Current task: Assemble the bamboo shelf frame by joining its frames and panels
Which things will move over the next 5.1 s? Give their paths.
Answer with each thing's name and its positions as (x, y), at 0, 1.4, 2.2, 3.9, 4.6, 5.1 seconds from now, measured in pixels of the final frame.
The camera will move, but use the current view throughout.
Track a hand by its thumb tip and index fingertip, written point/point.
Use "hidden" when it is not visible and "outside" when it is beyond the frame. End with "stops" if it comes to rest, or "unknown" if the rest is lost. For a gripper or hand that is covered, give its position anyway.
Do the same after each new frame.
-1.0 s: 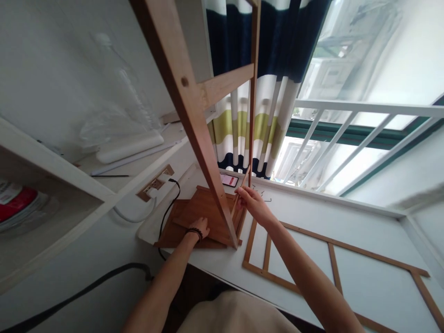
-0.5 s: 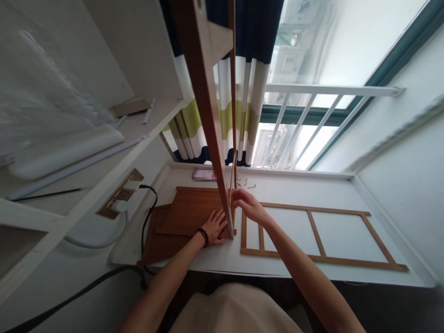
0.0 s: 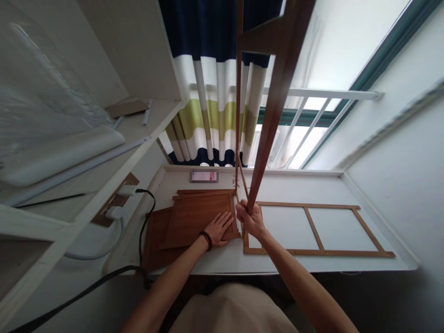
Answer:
bamboo ladder-style side frame: (243, 179) (314, 142) (299, 143) (234, 177) (218, 184) (224, 186)
bamboo shelf panel: (199, 217) (230, 181) (222, 182) hidden (212, 199) (223, 194)
left hand: (228, 243)/(234, 220) (215, 200)/(218, 196) (246, 202)/(250, 205) unknown
right hand: (237, 206)/(245, 215) (314, 162)/(309, 178) (299, 163)/(294, 177) (246, 221)/(241, 204) (254, 191)/(251, 192) (245, 184)/(242, 185)

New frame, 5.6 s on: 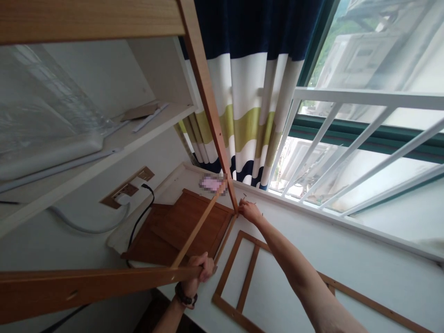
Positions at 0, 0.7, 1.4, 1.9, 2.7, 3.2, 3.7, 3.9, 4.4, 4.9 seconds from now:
bamboo ladder-style side frame: (199, 225) (208, 201) (214, 217) (208, 208) (206, 207) (208, 202) stops
bamboo shelf panel: (195, 229) (195, 229) (195, 229) (195, 227) (193, 225) (197, 220) (195, 217) (193, 219) stops
small metal screw: hidden hidden (255, 228) (218, 259) (227, 258) (229, 256) (224, 253) stops
left hand: (207, 253)/(200, 280) (198, 238)/(192, 260) (210, 236)/(208, 256) (202, 253)/(205, 253) (210, 257)/(216, 246) (209, 251)/(220, 232) (211, 248)/(227, 237) (215, 247)/(227, 244) (216, 247)/(224, 247) (216, 247)/(223, 247)
right hand: (239, 211)/(238, 213) (246, 209)/(244, 207) (256, 231)/(253, 228) (210, 281)/(215, 264) (228, 258)/(229, 258) (231, 260)/(230, 258) (226, 256)/(226, 253) (223, 256)/(224, 253) (221, 256)/(223, 253) (222, 253)/(221, 254)

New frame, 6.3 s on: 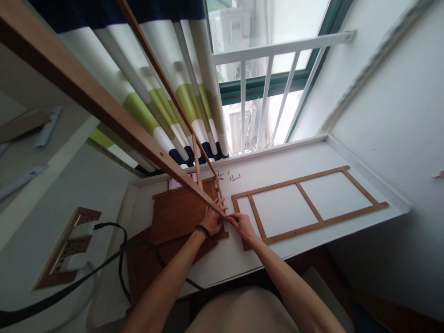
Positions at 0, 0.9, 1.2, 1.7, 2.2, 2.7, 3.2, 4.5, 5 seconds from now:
left hand: (219, 222)/(227, 210) (220, 218)/(221, 221) (221, 218)/(221, 221) (219, 219)/(220, 222) (217, 221)/(220, 221) (218, 222)/(219, 222) (219, 222)/(220, 222) (225, 216)/(226, 219) (237, 220)/(227, 208)
right hand: (229, 218)/(226, 217) (229, 217)/(227, 220) (229, 217)/(228, 220) (229, 218)/(228, 220) (230, 218)/(228, 221) (229, 219)/(227, 221) (227, 220)/(226, 222) (231, 214)/(229, 214) (240, 205)/(237, 205)

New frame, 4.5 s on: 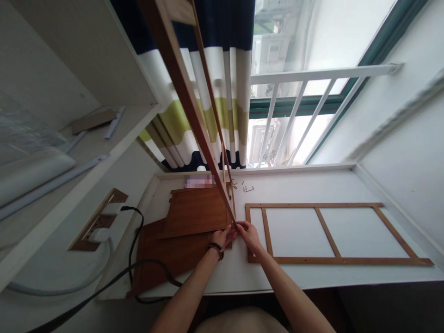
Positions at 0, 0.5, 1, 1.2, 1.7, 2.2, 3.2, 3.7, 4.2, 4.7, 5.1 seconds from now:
L-shaped hex key: (249, 191) (249, 191) (249, 191) (252, 191) (259, 191) (249, 213) (246, 220) (250, 217) (249, 224) (243, 224) (243, 223)
left hand: (232, 226)/(233, 229) (243, 233)/(236, 218) (241, 225)/(231, 212) (241, 223)/(230, 211) (238, 235)/(229, 226) (240, 228)/(226, 221) (239, 224)/(234, 221) (239, 225)/(231, 221) stops
right hand: (238, 225)/(237, 224) (249, 218)/(246, 218) (256, 189)/(251, 186) (257, 190)/(255, 191) (264, 191)/(262, 192) (255, 211)/(253, 212) (253, 218)/(250, 219) (256, 218)/(251, 218) (252, 224)/(246, 222) (244, 224)/(241, 225) (245, 224)/(242, 225)

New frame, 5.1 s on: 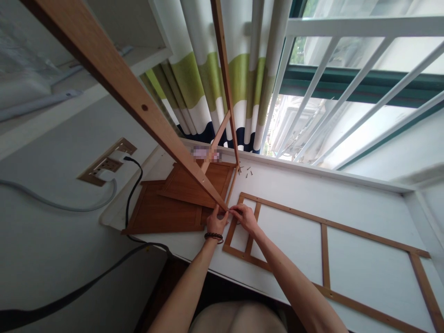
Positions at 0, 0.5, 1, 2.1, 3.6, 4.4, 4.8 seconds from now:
L-shaped hex key: (231, 209) (231, 210) (230, 210) (240, 224) (236, 213) stops
right hand: (231, 211)/(229, 211) (230, 211)/(228, 212) (230, 211)/(229, 212) (245, 222)/(245, 224) (239, 214)/(239, 217) (239, 214)/(237, 215) (238, 213)/(239, 221)

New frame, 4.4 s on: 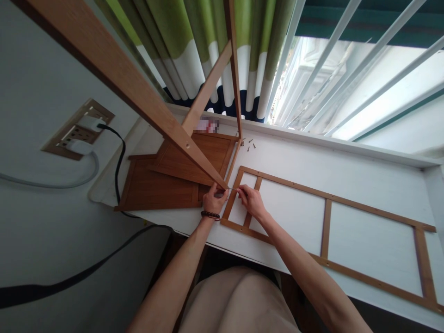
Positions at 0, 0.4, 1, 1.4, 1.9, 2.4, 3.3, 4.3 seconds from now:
bamboo ladder-style side frame: (207, 89) (206, 89) (208, 89) (212, 90) (210, 96) (214, 98) (217, 104) (220, 111)

